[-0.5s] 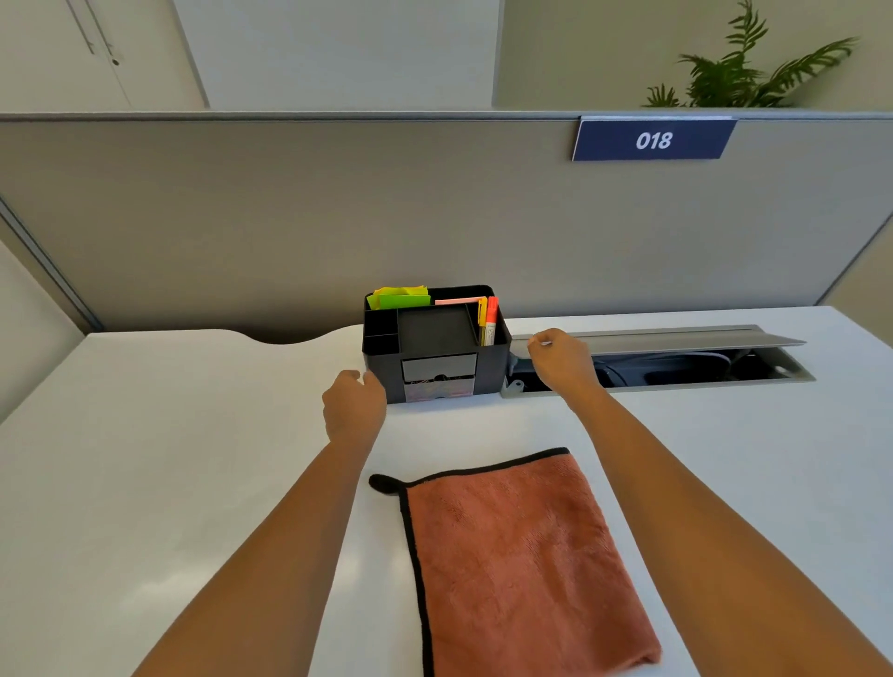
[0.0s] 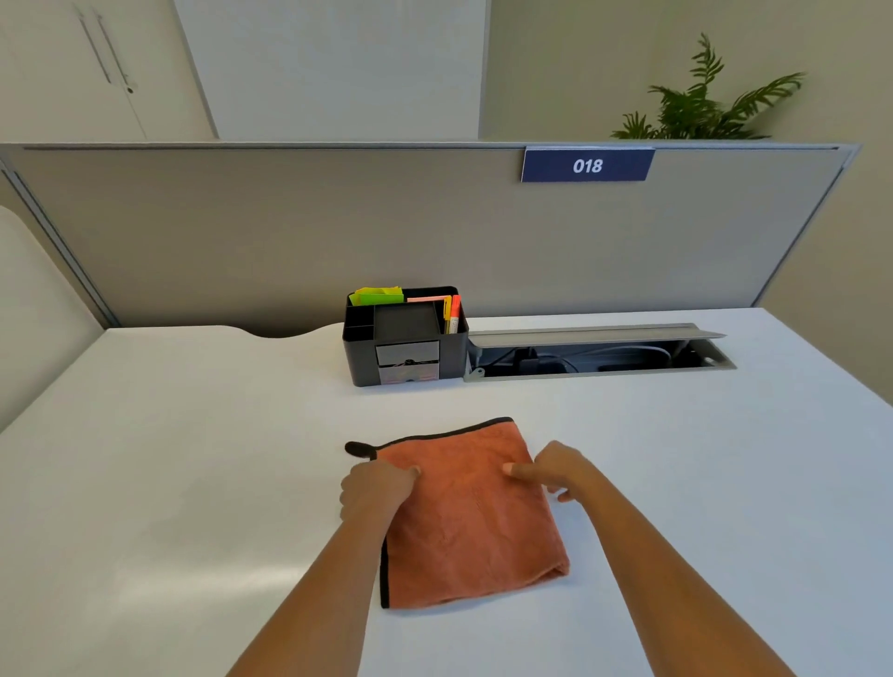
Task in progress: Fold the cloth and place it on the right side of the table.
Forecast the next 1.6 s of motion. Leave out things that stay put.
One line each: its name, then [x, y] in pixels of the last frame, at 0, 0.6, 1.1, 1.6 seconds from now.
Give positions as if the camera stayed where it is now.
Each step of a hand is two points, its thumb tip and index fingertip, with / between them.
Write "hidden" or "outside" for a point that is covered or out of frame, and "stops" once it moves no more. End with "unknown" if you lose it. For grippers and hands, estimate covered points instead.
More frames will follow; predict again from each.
orange cloth with black trim: [467, 514] [507, 481] [682, 447] [812, 402]
left hand: [415, 465]/[373, 474] [471, 442]/[450, 440] [650, 416]/[633, 396] [777, 388]/[759, 343]
right hand: [501, 466]/[534, 470] [562, 447]/[570, 434] [732, 434]/[728, 429] [880, 396]/[867, 363]

